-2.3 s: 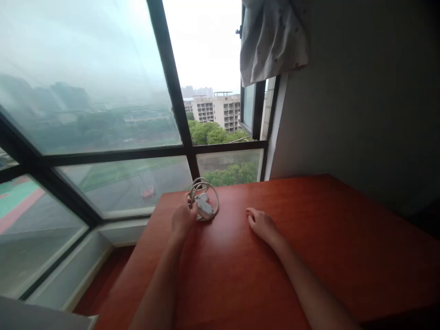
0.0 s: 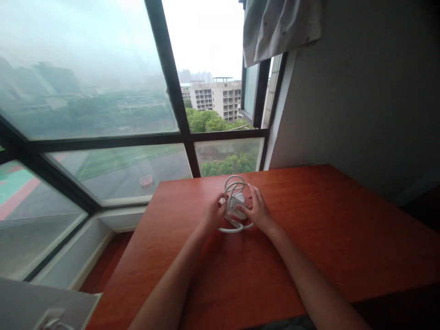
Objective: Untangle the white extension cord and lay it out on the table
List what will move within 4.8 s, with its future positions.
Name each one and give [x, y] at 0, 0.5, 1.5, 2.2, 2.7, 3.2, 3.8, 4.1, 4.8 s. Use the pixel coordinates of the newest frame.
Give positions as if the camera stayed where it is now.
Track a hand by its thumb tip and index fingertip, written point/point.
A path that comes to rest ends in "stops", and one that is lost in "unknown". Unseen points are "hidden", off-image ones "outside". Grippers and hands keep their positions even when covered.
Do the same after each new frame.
white extension cord: [236, 204] [235, 203] [230, 209] [235, 209] [232, 211] stops
left hand: [229, 202]/[230, 199] [225, 196]/[227, 193] [220, 194]/[222, 190] [233, 203]/[237, 198] [236, 204]/[238, 204] [240, 208]/[239, 205] [239, 214]/[229, 218] [233, 221]/[230, 217] [221, 237]/[223, 225]
right hand: [239, 206]/[247, 183] [254, 202]/[248, 186] [252, 201]/[247, 190] [251, 193]/[246, 193] [251, 194]/[244, 194] [253, 190]/[247, 193] stops

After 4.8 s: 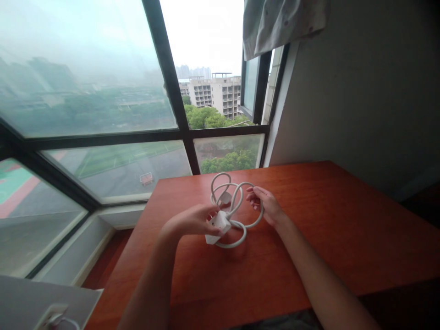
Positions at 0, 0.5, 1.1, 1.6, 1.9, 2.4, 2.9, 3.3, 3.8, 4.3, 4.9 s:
white extension cord: [232, 211] [234, 204] [227, 198] [227, 200] [234, 200] [230, 206] stops
left hand: [221, 234]/[223, 223] [230, 213]/[226, 201] [249, 211]/[241, 200] [249, 219]/[244, 204] [236, 202]/[232, 204] [211, 199]/[208, 202] [212, 198]/[210, 200] [213, 202]/[210, 202] [216, 199]/[213, 202] stops
right hand: [253, 188]/[248, 192] [255, 187]/[251, 191] [244, 195]/[245, 195] [244, 197]/[245, 197] [246, 197]/[244, 197] [248, 199]/[246, 197] [249, 197]/[245, 199] [248, 199]/[245, 198] [244, 201]/[248, 192] [235, 213]/[242, 184] [255, 206]/[250, 186]

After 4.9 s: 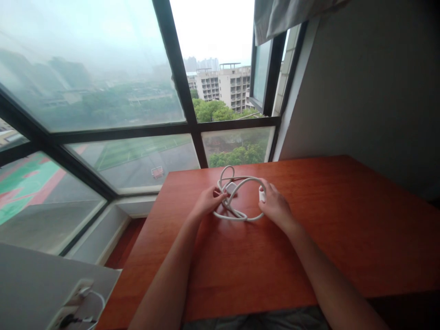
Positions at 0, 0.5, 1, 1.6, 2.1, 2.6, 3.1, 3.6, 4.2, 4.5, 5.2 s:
white extension cord: [237, 197] [239, 196] [240, 196] [240, 196] [245, 191] [250, 193] [247, 192] [240, 198] [248, 196] [244, 195] [244, 193]
left hand: [227, 194]/[223, 196] [223, 198]/[225, 197] [222, 200]/[226, 196] [223, 200]/[226, 197] [227, 196]/[227, 195] [226, 192]/[224, 190] [222, 182]/[219, 172] [209, 175]/[205, 160] [251, 199]/[248, 192] [230, 187]/[235, 172] [254, 190]/[259, 191]
right hand: [263, 200]/[259, 180] [264, 198]/[267, 183] [267, 194]/[270, 182] [264, 193]/[267, 174] [234, 200]/[229, 193] [231, 198]/[226, 177] [239, 193]/[236, 183] [264, 201]/[265, 210] [263, 192]/[259, 196] [263, 188]/[261, 191] [260, 195]/[255, 193]

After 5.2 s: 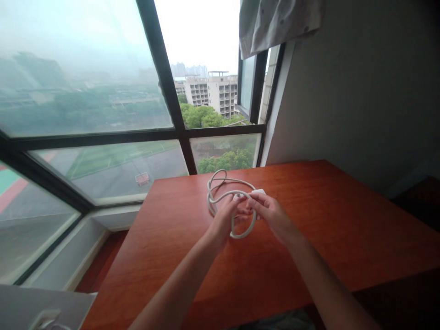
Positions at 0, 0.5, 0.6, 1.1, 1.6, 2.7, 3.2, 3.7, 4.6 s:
white extension cord: [232, 200] [237, 202] [238, 203] [237, 203] [230, 208] [222, 207] [220, 219] stops
left hand: [243, 197]/[247, 197] [236, 203]/[236, 209] [220, 194]/[219, 201] [218, 200]/[214, 196] [207, 200]/[208, 197] [202, 198]/[202, 187] [209, 201]/[212, 188] [212, 202]/[216, 188] [213, 200]/[217, 190]
right hand: [248, 201]/[243, 199] [259, 213]/[251, 198] [261, 213]/[254, 203] [261, 213]/[255, 207] [261, 204]/[259, 202] [271, 191]/[264, 190] [226, 191]/[226, 194] unknown

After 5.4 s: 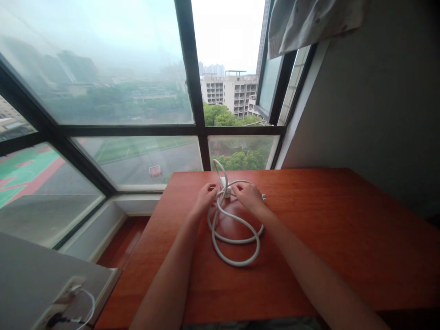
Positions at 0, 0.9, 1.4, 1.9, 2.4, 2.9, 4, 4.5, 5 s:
left hand: [219, 188]/[219, 187] [216, 188]/[215, 185] [213, 187]/[212, 183] [202, 189]/[206, 182] [207, 189]/[208, 183] [219, 228]/[216, 225] [227, 234]/[228, 233] [214, 227]/[212, 216] [213, 221]/[212, 212]
right hand: [233, 186]/[232, 190] [232, 195]/[224, 190] [236, 190]/[235, 188] [259, 188]/[257, 185] [261, 205]/[263, 192] [265, 213]/[264, 197] [270, 234]/[264, 214] [277, 222]/[286, 204] [275, 209]/[275, 195]

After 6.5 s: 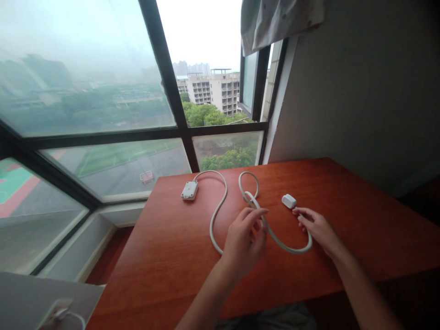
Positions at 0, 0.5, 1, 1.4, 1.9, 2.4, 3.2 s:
left hand: [265, 228]/[271, 212] [249, 208]/[244, 197] [260, 209]/[254, 195] [268, 217]/[267, 195] [263, 214]/[270, 208] [238, 191]/[241, 196] [232, 177]/[236, 181]
right hand: [298, 217]/[293, 211] [297, 212]/[293, 205] [282, 201]/[275, 196] [278, 206]/[271, 198] [276, 214]/[273, 192] [296, 212]/[296, 195] [288, 217]/[273, 217]

